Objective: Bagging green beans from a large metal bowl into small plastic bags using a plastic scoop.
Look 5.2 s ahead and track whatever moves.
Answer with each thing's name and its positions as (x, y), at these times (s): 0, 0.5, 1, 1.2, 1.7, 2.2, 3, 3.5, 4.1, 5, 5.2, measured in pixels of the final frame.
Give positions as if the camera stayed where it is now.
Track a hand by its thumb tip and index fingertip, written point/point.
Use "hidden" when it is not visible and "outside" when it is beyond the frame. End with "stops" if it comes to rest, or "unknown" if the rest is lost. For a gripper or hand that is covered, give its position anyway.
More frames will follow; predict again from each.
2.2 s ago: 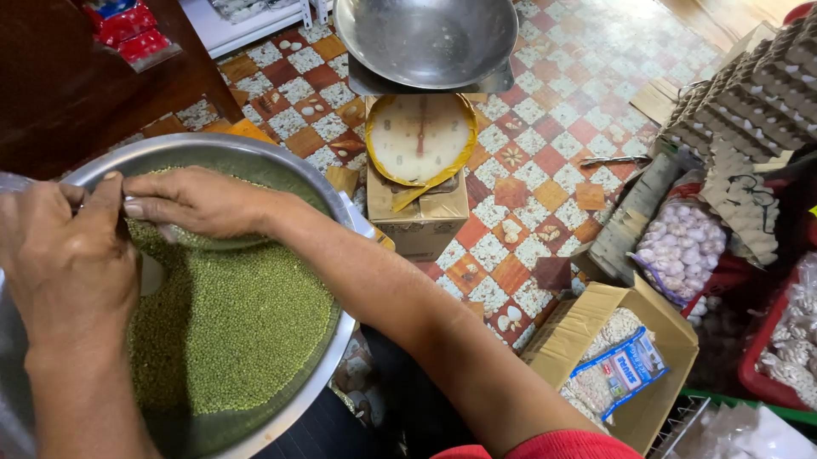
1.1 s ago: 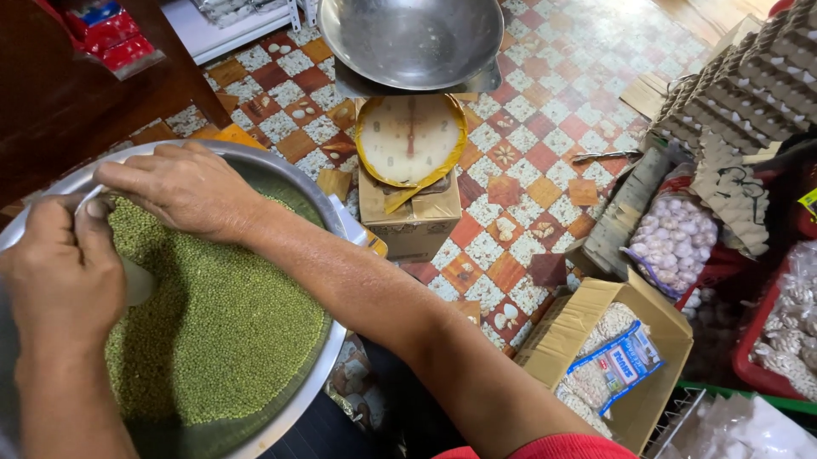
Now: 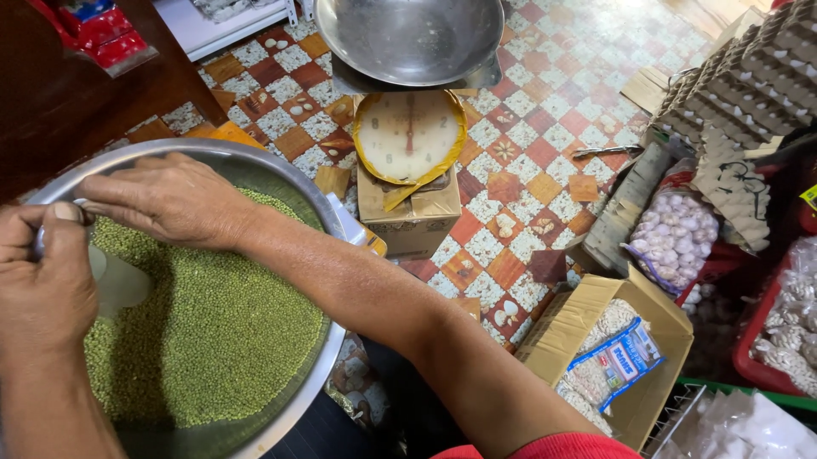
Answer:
clear plastic bag of green beans: (79, 210) (79, 211) (81, 211) (80, 210) (86, 209) (89, 208) (88, 208) (89, 207) (89, 207) (154, 231) (138, 237)
left hand: (62, 206)/(76, 220) (71, 208)/(81, 218) (72, 207)/(81, 224) (71, 205)/(83, 221) (71, 206)/(79, 212) (73, 206)/(83, 224) (74, 204)/(82, 215) (77, 205)/(84, 218) (78, 204)/(87, 220) (98, 222)/(106, 241) (74, 228)/(104, 248)
right hand: (98, 212)/(77, 192) (102, 213)/(76, 190) (99, 215)/(78, 191) (102, 213)/(82, 192) (105, 214)/(88, 192) (106, 213)/(89, 194) (103, 212)/(96, 196) (103, 212)/(94, 196) (102, 211)/(92, 195) (123, 183)/(150, 193) (129, 189)/(137, 177)

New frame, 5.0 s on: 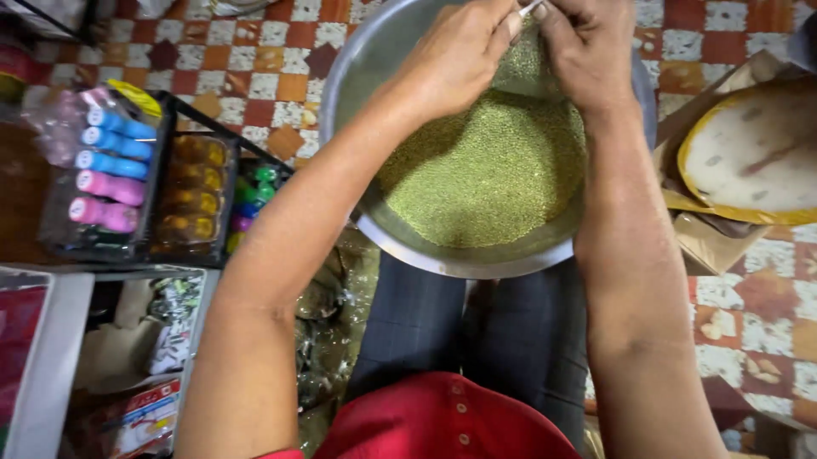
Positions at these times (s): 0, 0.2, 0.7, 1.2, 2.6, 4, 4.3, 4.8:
clear plastic bag of green beans: (523, 57) (505, 54) (475, 31) (418, 2) (518, 41) (491, 87) (474, 83) (476, 89)
left hand: (523, 16)/(504, 38) (493, 11)/(484, 43) outside (464, 0)/(486, 9) (526, 71)/(532, 71) (503, 18)/(500, 22) (498, 10)/(494, 20) (495, 26)/(491, 27)
right hand: outside/(542, 23) (531, 8)/(549, 1) outside outside (521, 28)/(528, 5) (515, 16)/(506, 17) (508, 21)/(506, 25) (498, 40)/(505, 36)

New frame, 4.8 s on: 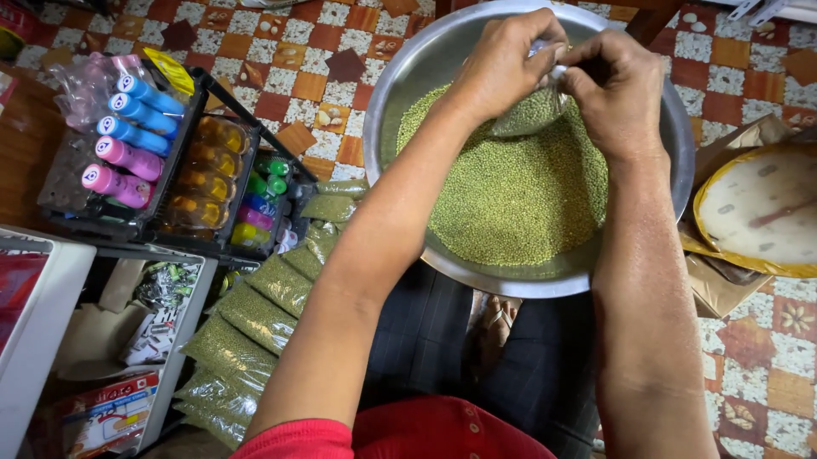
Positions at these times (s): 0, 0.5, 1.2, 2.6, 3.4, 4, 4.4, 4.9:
clear plastic bag of green beans: (531, 110) (560, 88) (566, 90) (557, 113) (554, 100) (559, 95) (554, 94) (553, 92)
left hand: (562, 52)/(560, 52) (580, 54)/(581, 47) (584, 67)/(607, 39) (592, 50)/(638, 31) (574, 54)/(570, 71) (585, 50)/(578, 47) (580, 44)/(574, 56) (583, 39)/(585, 46)
right hand: (559, 66)/(570, 63) (598, 45)/(609, 24) (606, 50)/(615, 23) (587, 67)/(587, 57) (573, 54)/(581, 49) (583, 40)/(592, 40) (573, 41)/(582, 40) (575, 37)/(583, 38)

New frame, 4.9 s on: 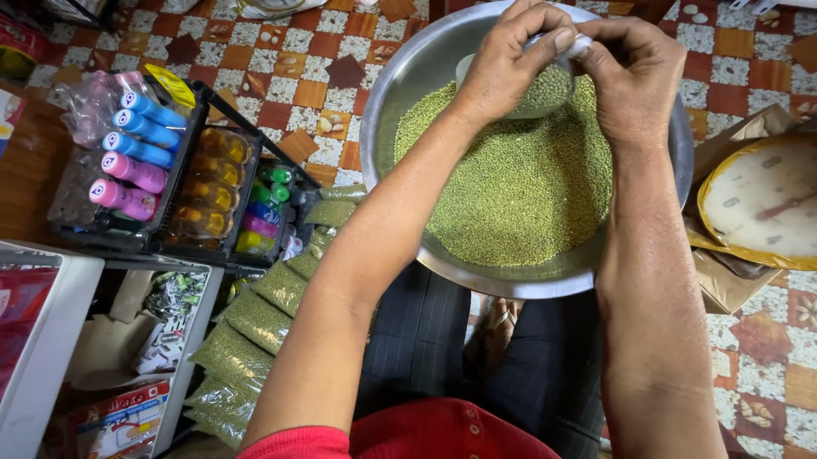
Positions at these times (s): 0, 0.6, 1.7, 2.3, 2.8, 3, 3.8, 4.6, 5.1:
clear plastic bag of green beans: (546, 87) (562, 96) (542, 112) (540, 112) (543, 122) (546, 122) (563, 135) (526, 73) (521, 77)
left hand: (573, 33)/(575, 39) (591, 43)/(594, 35) (570, 60)/(570, 59) (572, 55)/(574, 56) (582, 52)/(578, 63) (588, 70)/(585, 67) (608, 89)/(622, 77) (530, 22)/(523, 25) (521, 15)/(515, 20)
right hand: (566, 31)/(574, 32) (596, 28)/(602, 31) (581, 53)/(584, 49) (581, 58)/(585, 45) (588, 37)/(593, 43) (600, 26)/(607, 33) (638, 16)/(650, 21) (505, 99)/(515, 88) (504, 111)/(510, 94)

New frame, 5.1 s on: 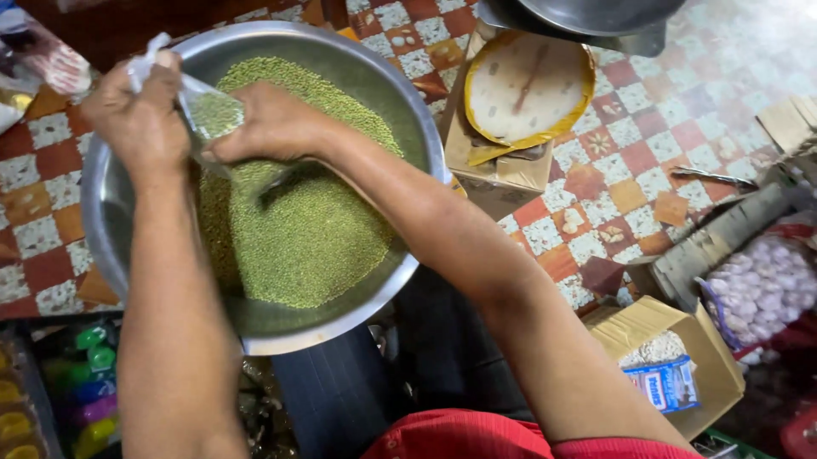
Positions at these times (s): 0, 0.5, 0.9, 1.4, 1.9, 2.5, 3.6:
clear plastic bag of green beans: (214, 117) (228, 79) (244, 39) (250, 33) (214, 69) (224, 82) (254, 49)
left hand: (170, 58)/(165, 67) (135, 36)/(126, 54) (151, 44)/(138, 56) (156, 45)/(147, 61) (143, 57)/(174, 41) (170, 55)/(193, 63) unknown
right hand: (214, 160)/(215, 139) (239, 82)/(235, 66) (272, 6)/(273, 14) (268, 6)/(305, 4) (191, 86)/(205, 20) (207, 55)/(215, 16) (245, 10)/(284, 24)

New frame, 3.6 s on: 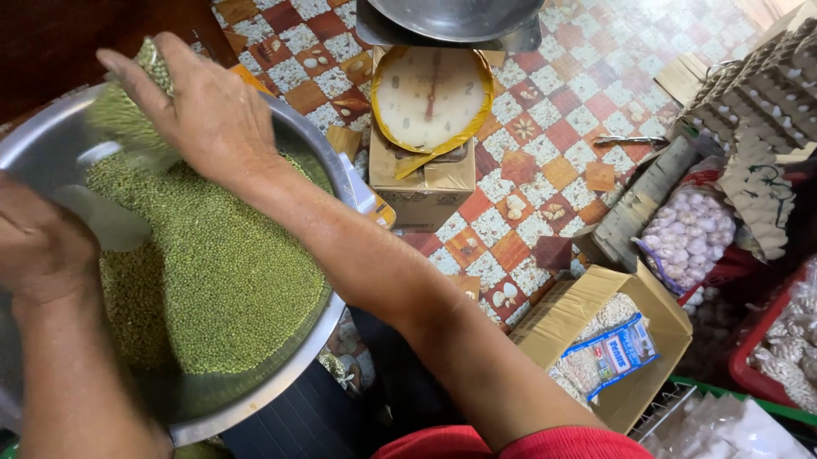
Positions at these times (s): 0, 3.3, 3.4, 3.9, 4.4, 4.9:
clear plastic bag of green beans: (134, 112) (50, 174) (54, 172) (59, 166) (83, 134) (102, 147)
right hand: (109, 76)/(166, 78) (89, 208)/(68, 167) (96, 202)/(80, 176) (105, 187)/(116, 179) (114, 93)/(114, 91) (89, 139)/(85, 109)

